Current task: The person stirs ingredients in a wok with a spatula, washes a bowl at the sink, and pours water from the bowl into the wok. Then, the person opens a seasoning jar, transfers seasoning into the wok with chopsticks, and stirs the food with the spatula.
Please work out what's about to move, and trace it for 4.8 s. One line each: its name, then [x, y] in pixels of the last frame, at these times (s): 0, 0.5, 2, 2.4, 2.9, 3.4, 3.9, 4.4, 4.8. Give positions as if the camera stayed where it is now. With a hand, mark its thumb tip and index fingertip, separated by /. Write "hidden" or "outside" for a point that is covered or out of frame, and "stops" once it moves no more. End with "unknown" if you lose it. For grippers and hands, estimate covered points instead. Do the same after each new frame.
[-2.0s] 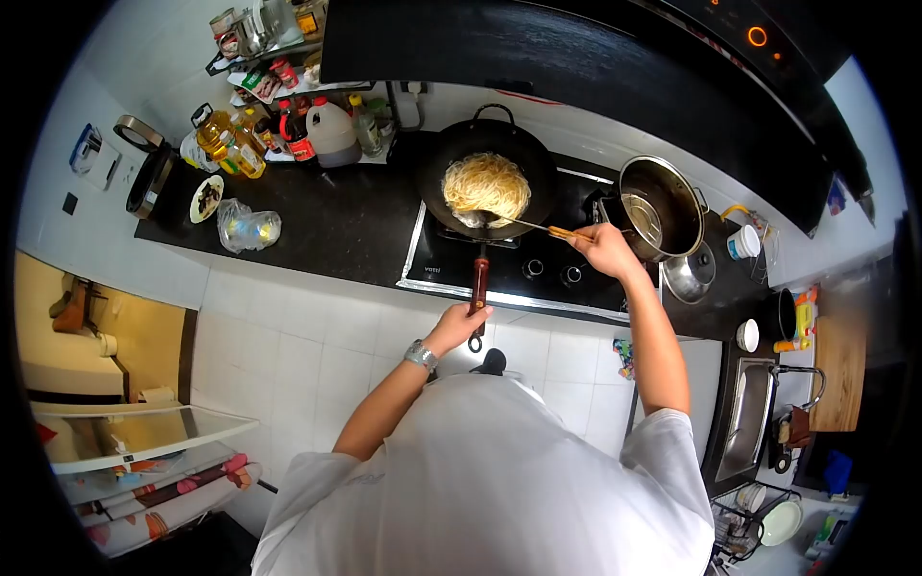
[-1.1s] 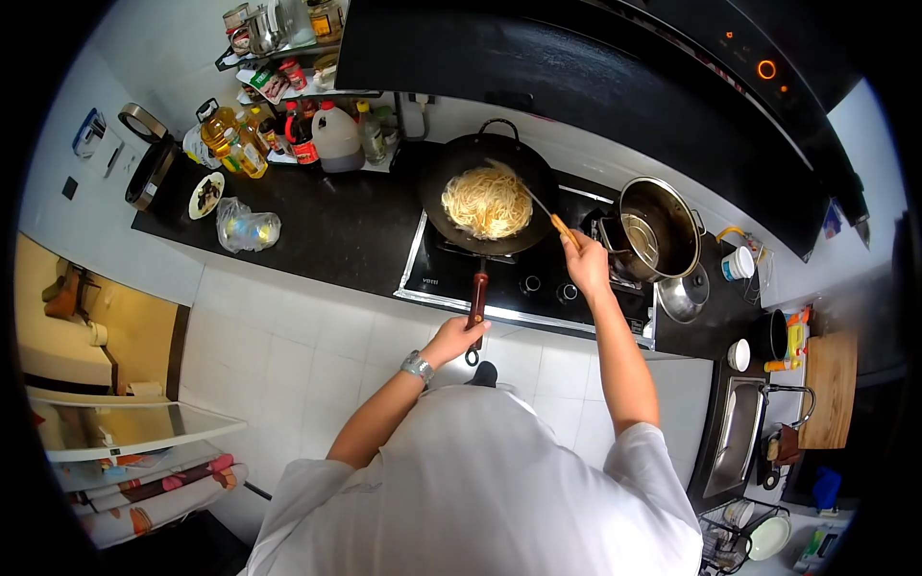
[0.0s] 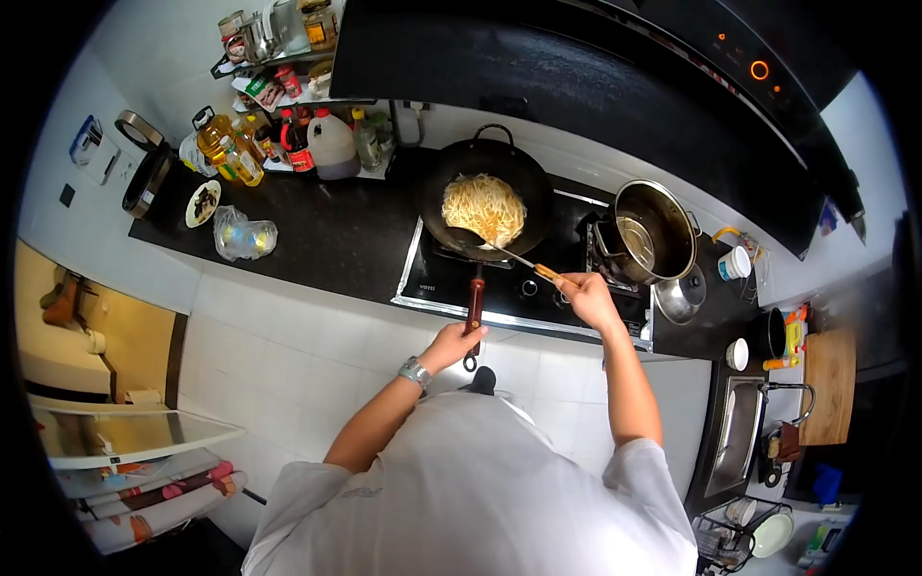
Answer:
metal spatula with wooden handle: [513, 256] [537, 217] [493, 246] [489, 253] [537, 241] [494, 245] [505, 249] [510, 250] [494, 252]
right hand: [557, 279]/[556, 278] [550, 253]/[553, 250] [519, 280]/[520, 277] [518, 288]/[521, 286] [545, 273]/[549, 270] [519, 286]/[524, 282] [529, 293]/[529, 288] [537, 295]/[535, 291] [535, 287]/[530, 290]

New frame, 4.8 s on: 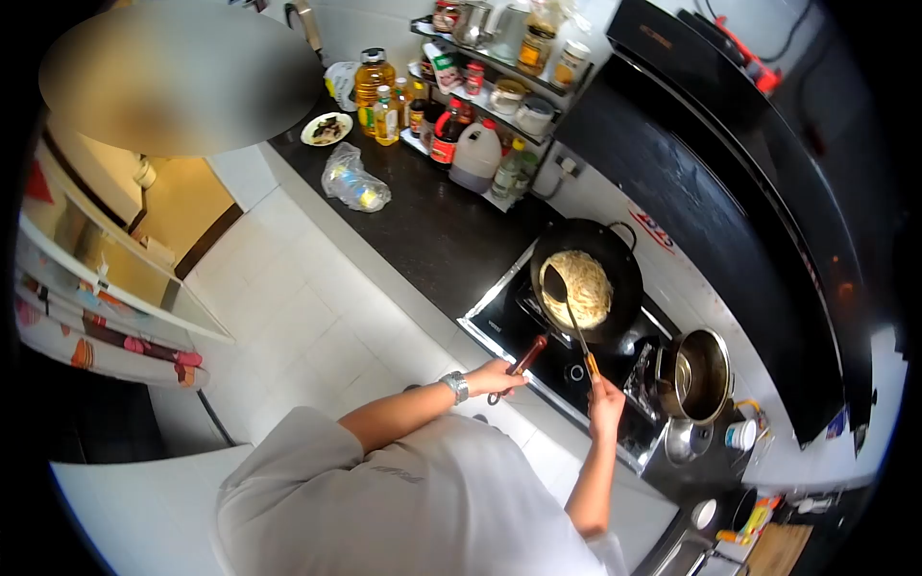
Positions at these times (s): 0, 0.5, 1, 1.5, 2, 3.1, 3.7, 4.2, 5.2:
metal spatula with wooden handle: [578, 330] [619, 327] [591, 319] [604, 347] [623, 338] [610, 342] [617, 342] [581, 330] [625, 332]
right hand: [596, 376]/[588, 376] [615, 361]/[616, 359] [593, 354]/[595, 352] [621, 390]/[626, 384] [626, 375]/[630, 371] [619, 377]/[621, 374] [613, 372]/[617, 371] [588, 371]/[591, 368] [623, 360]/[623, 358]

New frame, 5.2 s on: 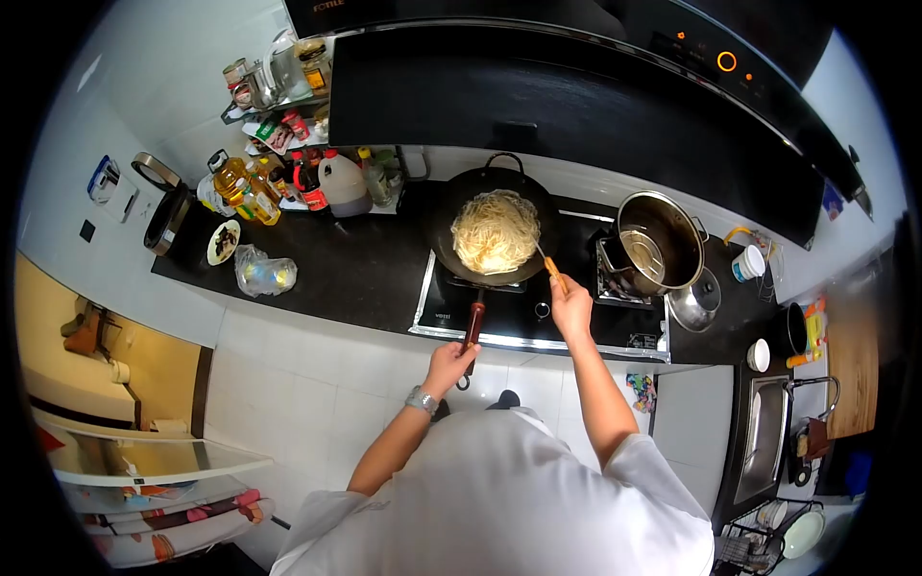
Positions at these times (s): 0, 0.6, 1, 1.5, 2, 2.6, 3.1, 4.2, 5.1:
metal spatula with wooden handle: [542, 252] [506, 265] [512, 276] [534, 263] [539, 270] [536, 259] [524, 223] [553, 256] [510, 276]
left hand: [477, 347]/[473, 354] [475, 346]/[474, 356] [475, 347]/[474, 357] [446, 340]/[460, 355] [373, 418]/[375, 416] [378, 456]/[384, 456] [381, 463]/[385, 464] [374, 411]/[378, 413] [482, 356]/[469, 351]
right hand: [556, 279]/[557, 276] [529, 296]/[532, 296] [536, 311]/[540, 306] [552, 309]/[554, 302] [574, 306]/[579, 299] [568, 270]/[579, 267] [557, 246]/[563, 238] [571, 288]/[574, 287] [536, 298]/[545, 298]

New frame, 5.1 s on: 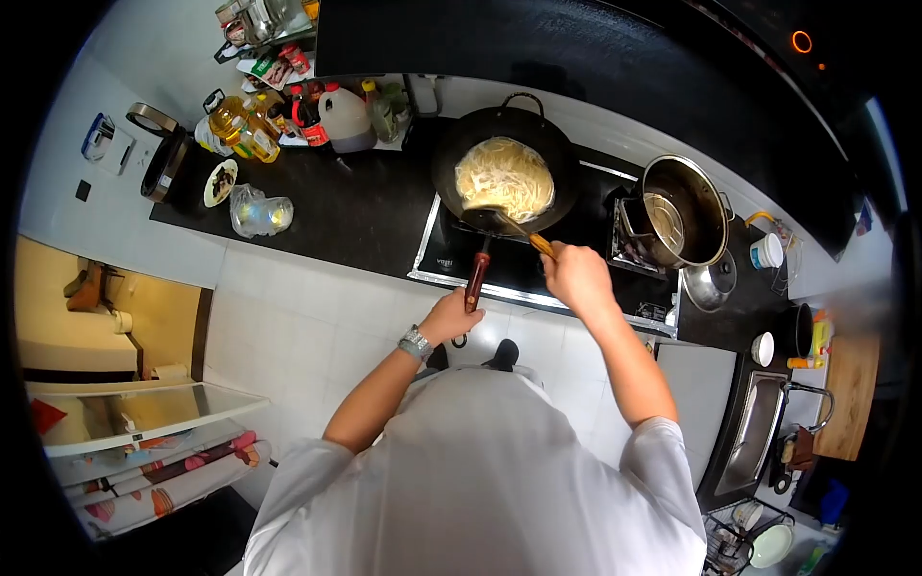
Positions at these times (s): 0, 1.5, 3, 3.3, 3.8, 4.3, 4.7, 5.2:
metal spatula with wooden handle: [520, 230] [518, 180] [553, 204] [569, 202] [531, 212] [529, 238] [527, 223] [563, 200]
right hand: [548, 258]/[557, 259] [534, 211]/[543, 203] [568, 245]/[576, 238] [576, 236]/[578, 234] [548, 248]/[549, 248] [570, 276]/[575, 267] [563, 259]/[568, 253] [575, 236]/[577, 230]

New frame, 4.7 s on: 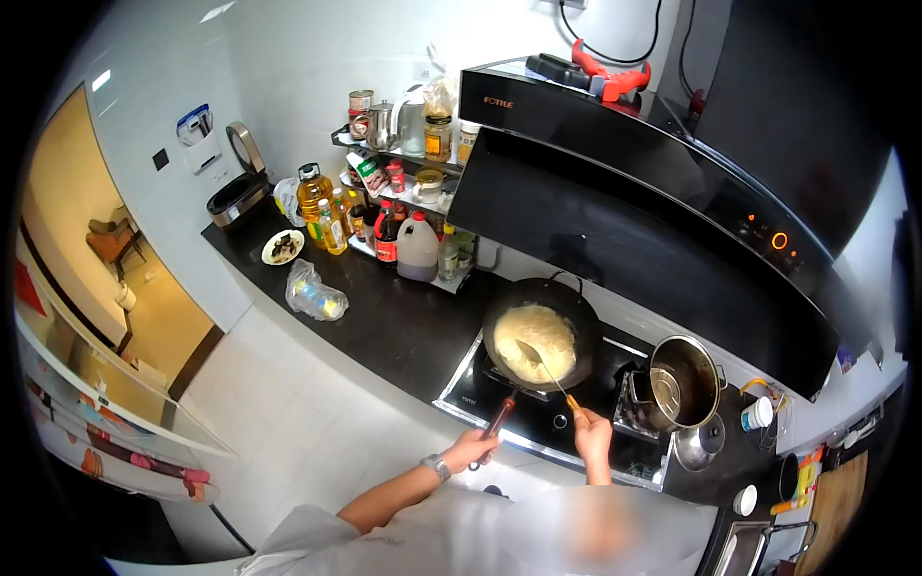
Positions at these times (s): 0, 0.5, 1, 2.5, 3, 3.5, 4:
metal spatula with wooden handle: [555, 380] [586, 366] [541, 376] [587, 367] [555, 361] [550, 384] [552, 397]
right hand: [578, 413]/[582, 409] [590, 396]/[592, 392] [553, 409]/[557, 406] [593, 401]/[599, 396] [562, 396]/[568, 390] [568, 420]/[576, 411] [576, 427]/[582, 420]

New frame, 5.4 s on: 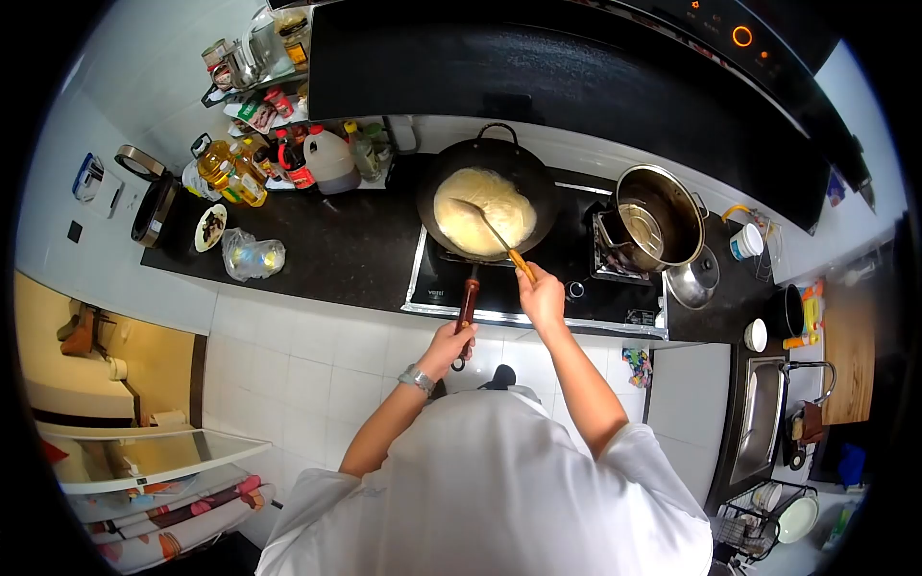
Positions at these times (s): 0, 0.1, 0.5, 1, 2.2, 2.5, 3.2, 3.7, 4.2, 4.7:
metal spatula with wooden handle: [498, 236] [498, 241] [526, 252] [548, 216] [494, 257] [489, 250] stops
small white bowl: [755, 334] [755, 334] [755, 334] [755, 334] [755, 334] [755, 334] [755, 334] [753, 337] [753, 339] [706, 321]
left hand: [475, 326]/[472, 334] [475, 326]/[472, 334] [476, 325]/[472, 334] [475, 324]/[473, 334] [459, 323]/[466, 337] [452, 328]/[460, 345] [457, 365]/[462, 377] [546, 374]/[541, 376] [548, 358]/[542, 358] [472, 325]/[457, 311]
right hand: [524, 270]/[528, 263] [527, 273]/[530, 268] [559, 287]/[565, 279] [567, 280]/[571, 270] [487, 305]/[506, 289] [509, 332]/[530, 319] [724, 371]/[716, 371] [747, 345]/[741, 342] [750, 351]/[743, 354] [716, 342]/[704, 347]

